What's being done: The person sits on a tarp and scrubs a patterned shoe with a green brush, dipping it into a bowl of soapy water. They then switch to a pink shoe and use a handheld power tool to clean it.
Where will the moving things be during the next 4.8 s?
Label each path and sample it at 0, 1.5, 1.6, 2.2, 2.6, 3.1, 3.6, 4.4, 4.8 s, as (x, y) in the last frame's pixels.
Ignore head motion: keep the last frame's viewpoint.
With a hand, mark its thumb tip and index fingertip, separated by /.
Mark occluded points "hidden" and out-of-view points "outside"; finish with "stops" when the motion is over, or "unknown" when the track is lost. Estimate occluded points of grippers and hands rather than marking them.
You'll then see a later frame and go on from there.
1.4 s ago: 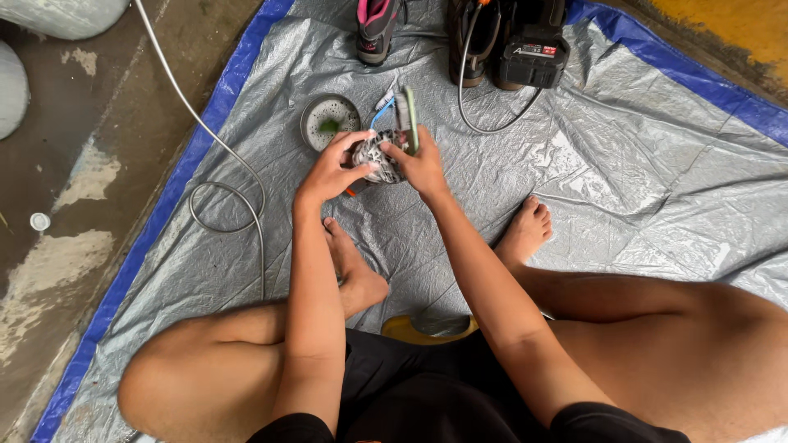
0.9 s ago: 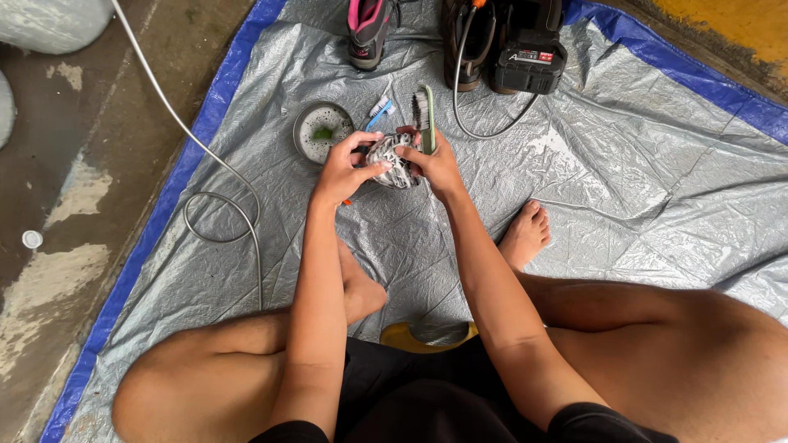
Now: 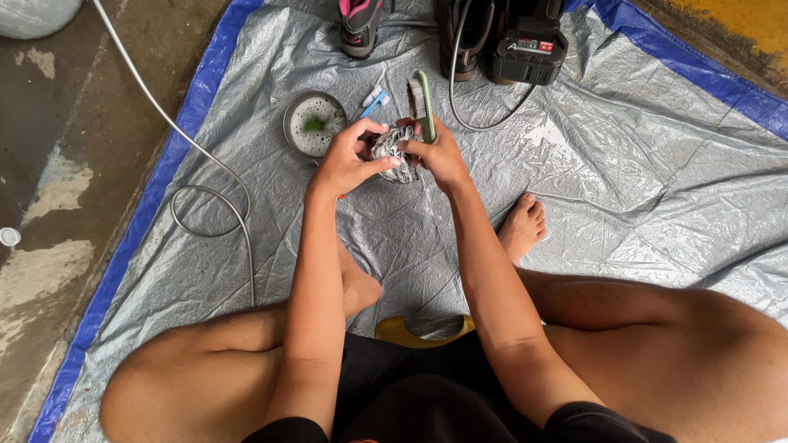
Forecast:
grey and pink shoe: (394, 154) (368, 145) (366, 146) (368, 154) (366, 156) (368, 155) (364, 152) (358, 154) (365, 155)
green scrub brush: (424, 107) (378, 141) (379, 139) (384, 147) (376, 122) (380, 155) (371, 145) (369, 133) (365, 147)
left hand: (395, 163)/(386, 130) (367, 138)/(359, 113) (372, 145)/(363, 118) (381, 177)/(365, 126) (376, 183)/(368, 130) (377, 178)/(368, 127) (370, 171)/(354, 123) (369, 172)/(348, 120) (373, 179)/(356, 124)
right hand: (391, 143)/(413, 132) (384, 165)/(384, 138) (385, 160)/(384, 134) (387, 167)/(389, 142) (376, 141)/(378, 115) (379, 176)/(379, 145) (379, 168)/(378, 143) (377, 152)/(375, 133) (373, 165)/(372, 142)

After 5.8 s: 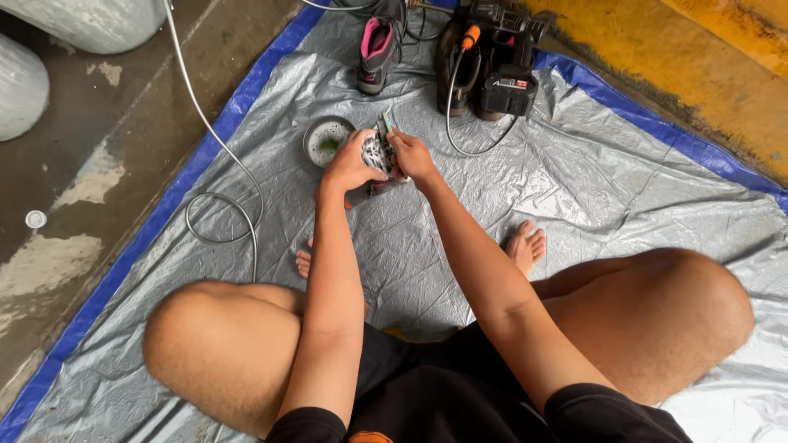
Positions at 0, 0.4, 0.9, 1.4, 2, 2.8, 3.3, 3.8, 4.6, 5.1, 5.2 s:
green scrub brush: (389, 128) (390, 159) (382, 145) (391, 163) (397, 160) (397, 153) (400, 160) (396, 138) (388, 148) stops
right hand: (389, 135)/(386, 131) (398, 175)/(394, 162) (387, 159)/(386, 142) (397, 178)/(398, 160) (402, 176)/(402, 161) (396, 163)/(402, 149) (403, 169)/(397, 183) (394, 147)/(395, 145) (393, 162)/(393, 150) (388, 162)/(395, 147) (388, 157)/(394, 143)

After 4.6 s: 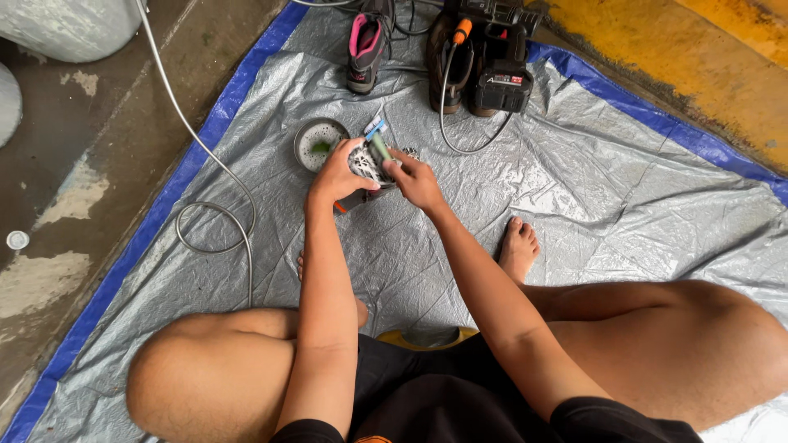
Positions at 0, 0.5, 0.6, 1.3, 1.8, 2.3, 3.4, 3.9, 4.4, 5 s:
green scrub brush: (380, 150) (384, 152) (383, 147) (391, 174) (394, 176) (396, 174) (391, 168) (391, 163) stops
left hand: (377, 188)/(364, 140) (378, 188)/(363, 141) (379, 189)/(365, 140) (381, 188)/(368, 140) (380, 190)/(368, 141) (380, 190)/(369, 142) (385, 188)/(371, 139) (387, 185)/(374, 136) (390, 187)/(377, 137) (393, 185)/(382, 136)
right hand: (386, 165)/(385, 152) (381, 164)/(388, 148) (380, 159)/(386, 144) (392, 190)/(393, 164) (398, 193)/(397, 170) (401, 189)/(402, 170) (401, 181)/(399, 172) (399, 177)/(399, 166) (393, 177)/(397, 158) (391, 171)/(395, 153)

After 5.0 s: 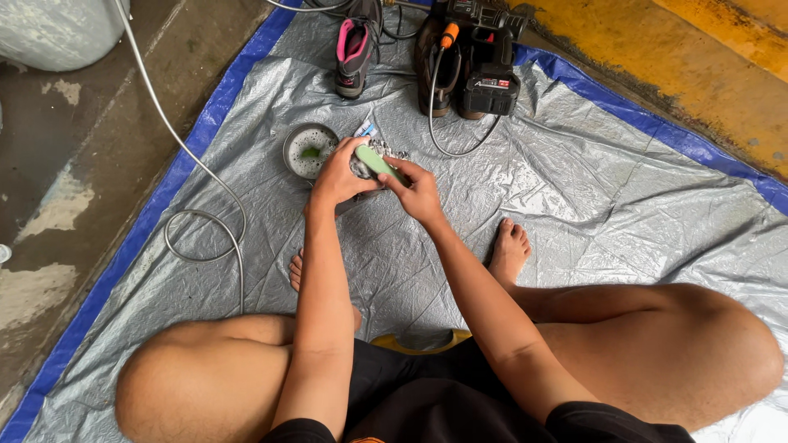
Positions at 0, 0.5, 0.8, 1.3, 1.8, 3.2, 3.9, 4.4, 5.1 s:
grey and pink shoe: (367, 162) (369, 151) (370, 146) (384, 152) (382, 167) (371, 177) (382, 171) (382, 172) (388, 113)
green scrub brush: (377, 162) (385, 131) (380, 136) (407, 145) (397, 145) (383, 174) (414, 175) (414, 176) (422, 133)
left hand: (381, 188)/(370, 140) (382, 189)/(375, 146) (382, 188)/(370, 143) (378, 190)/(367, 138) (373, 201)/(364, 148) (374, 197)/(360, 148) (371, 199)/(356, 153) (376, 194)/(359, 149) (384, 140)/(344, 151)
right hand: (379, 175)/(383, 157) (384, 161)/(392, 147) (378, 175)/(382, 156) (396, 170)/(401, 160) (387, 162)/(389, 156) (383, 179)/(385, 162) (409, 186)/(408, 180) (413, 187)/(413, 188) (414, 180)/(409, 186)

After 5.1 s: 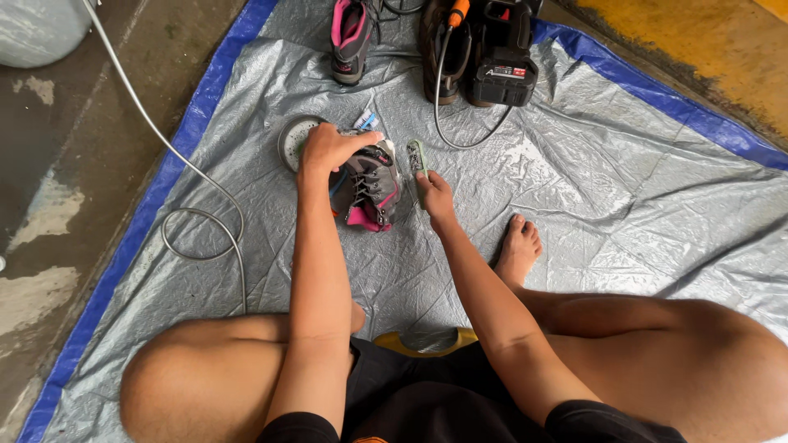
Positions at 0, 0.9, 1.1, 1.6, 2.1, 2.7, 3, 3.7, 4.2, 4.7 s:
grey and pink shoe: (368, 187) (371, 218) (378, 220) (387, 207) (319, 273) stops
green scrub brush: (419, 164) (369, 263) stops
black cordless pressure washer: (508, 37) (508, 37) (508, 37) (508, 37) (508, 37) (508, 37) (508, 37) (408, 64) (420, 117) (420, 105)
left hand: (382, 140)/(340, 149) (387, 139)/(352, 159) (397, 142)/(359, 151) (384, 154)/(359, 155) (372, 117)/(405, 103) (362, 123)/(417, 111) (424, 138)/(420, 136) (407, 107)/(391, 95) (389, 105)/(394, 99) (394, 136)/(397, 122)
right hand: (418, 174)/(412, 180) (389, 175)/(394, 159) (396, 172)/(398, 160) (397, 175)/(401, 168) (439, 145)/(436, 163) (424, 146)/(422, 153) (442, 148)/(450, 158) (426, 86)/(444, 64) (413, 145)/(424, 132) (426, 133)/(434, 107)

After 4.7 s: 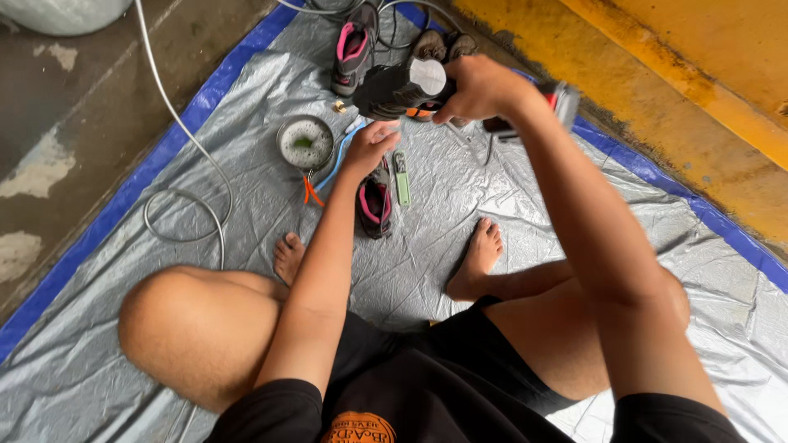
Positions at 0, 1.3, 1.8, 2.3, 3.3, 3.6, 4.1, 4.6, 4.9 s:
grey and pink shoe: (374, 197) (374, 197) (374, 197) (398, 171) (400, 183) (394, 186) (381, 189) (366, 156) (365, 151)
black cordless pressure washer: (443, 91) (480, 114) (517, 110) (520, 113) (515, 124) (511, 123) (500, 120) (493, 111) (488, 113)
left hand: (397, 136)/(399, 126) (368, 150)/(371, 153) (402, 160)/(403, 156) (414, 198)/(408, 188) (380, 211)/(374, 202) (382, 211)/(377, 199) (372, 157)/(370, 154) (364, 147)/(378, 141) (360, 157)/(374, 136)
right hand: (437, 123)/(444, 104) (458, 135)/(456, 121) (494, 141)/(482, 117) (489, 144)/(474, 126) (484, 157)/(487, 124) (476, 156)/(458, 120) (478, 152)/(476, 118) (477, 146)/(470, 123) (474, 148)/(464, 125)

